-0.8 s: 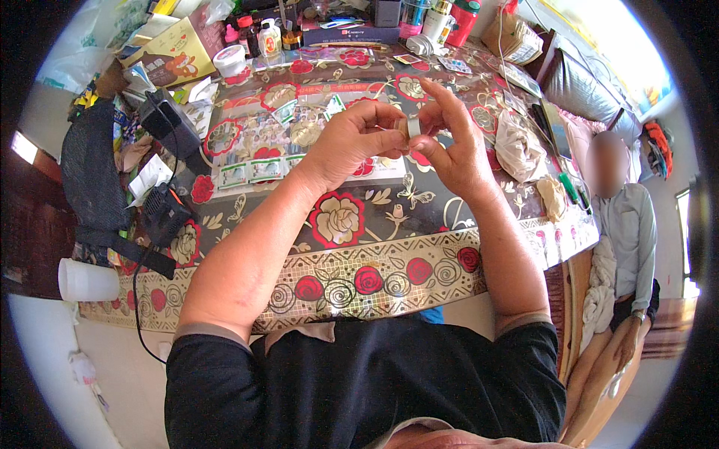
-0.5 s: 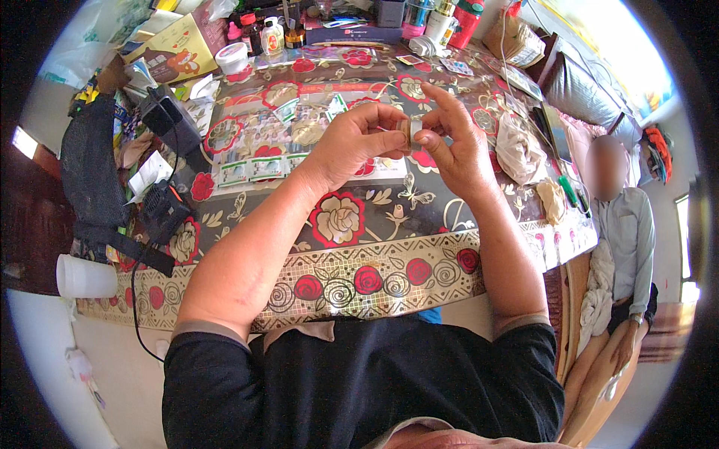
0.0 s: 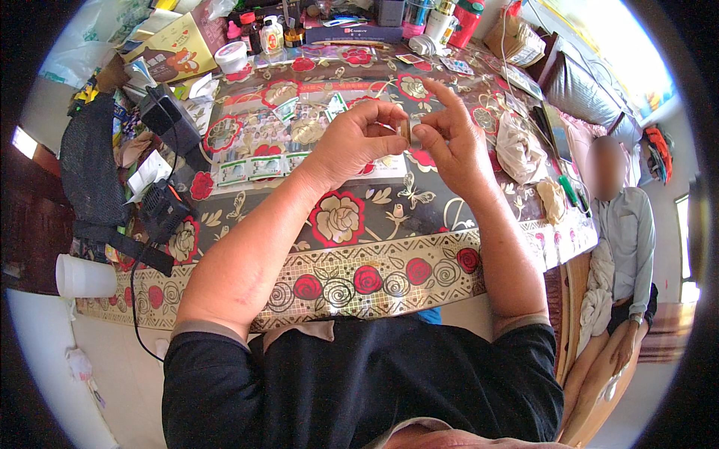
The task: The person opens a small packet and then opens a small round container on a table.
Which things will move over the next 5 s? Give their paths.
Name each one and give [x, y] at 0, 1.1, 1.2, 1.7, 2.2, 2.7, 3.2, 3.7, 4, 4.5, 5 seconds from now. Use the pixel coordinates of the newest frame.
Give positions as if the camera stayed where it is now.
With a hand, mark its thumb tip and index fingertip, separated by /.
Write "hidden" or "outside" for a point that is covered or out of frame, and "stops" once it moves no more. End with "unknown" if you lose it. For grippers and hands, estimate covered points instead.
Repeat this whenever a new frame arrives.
small round jar with gray rim: [410, 132] [405, 127] [409, 130] [406, 128] [405, 130] [414, 133] [396, 85] [321, 54] [313, 55] stops
small round tan container: hidden hidden hidden hidden hidden hidden [437, 127] [440, 125] [441, 124] [444, 122] [418, 155]
left hand: [404, 138]/[404, 119] [399, 133]/[402, 116] [400, 133]/[405, 115] [402, 137]/[401, 116] [390, 122]/[396, 104] [379, 121]/[380, 100] [378, 124]/[381, 107] [382, 131]/[385, 119] [377, 125]/[381, 115] [361, 117]/[369, 105] [402, 160]/[413, 142]
right hand: [413, 133]/[428, 85] [405, 147]/[423, 82] [409, 148]/[426, 83] [402, 148]/[420, 84] [402, 144]/[421, 83] [404, 141]/[419, 92] [379, 86]/[382, 52] [320, 58]/[315, 37] [340, 51]/[336, 29] [443, 128]/[442, 95] [404, 161]/[401, 125]

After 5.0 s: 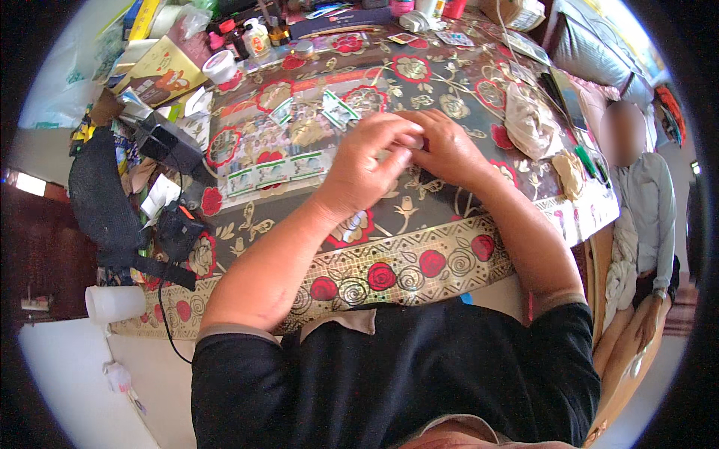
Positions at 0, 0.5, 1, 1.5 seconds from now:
small round tan container: [420, 143] [401, 128] [381, 119] [361, 110]
small white container lid: [430, 110] [411, 125] [399, 116] [386, 107]
left hand: [404, 150]/[413, 130] [410, 146]/[391, 104] [393, 113]/[382, 90] [346, 90]/[370, 92]
right hand: [409, 148]/[400, 112] [411, 114]/[403, 95] [394, 93]/[381, 84] [386, 118]/[390, 73]

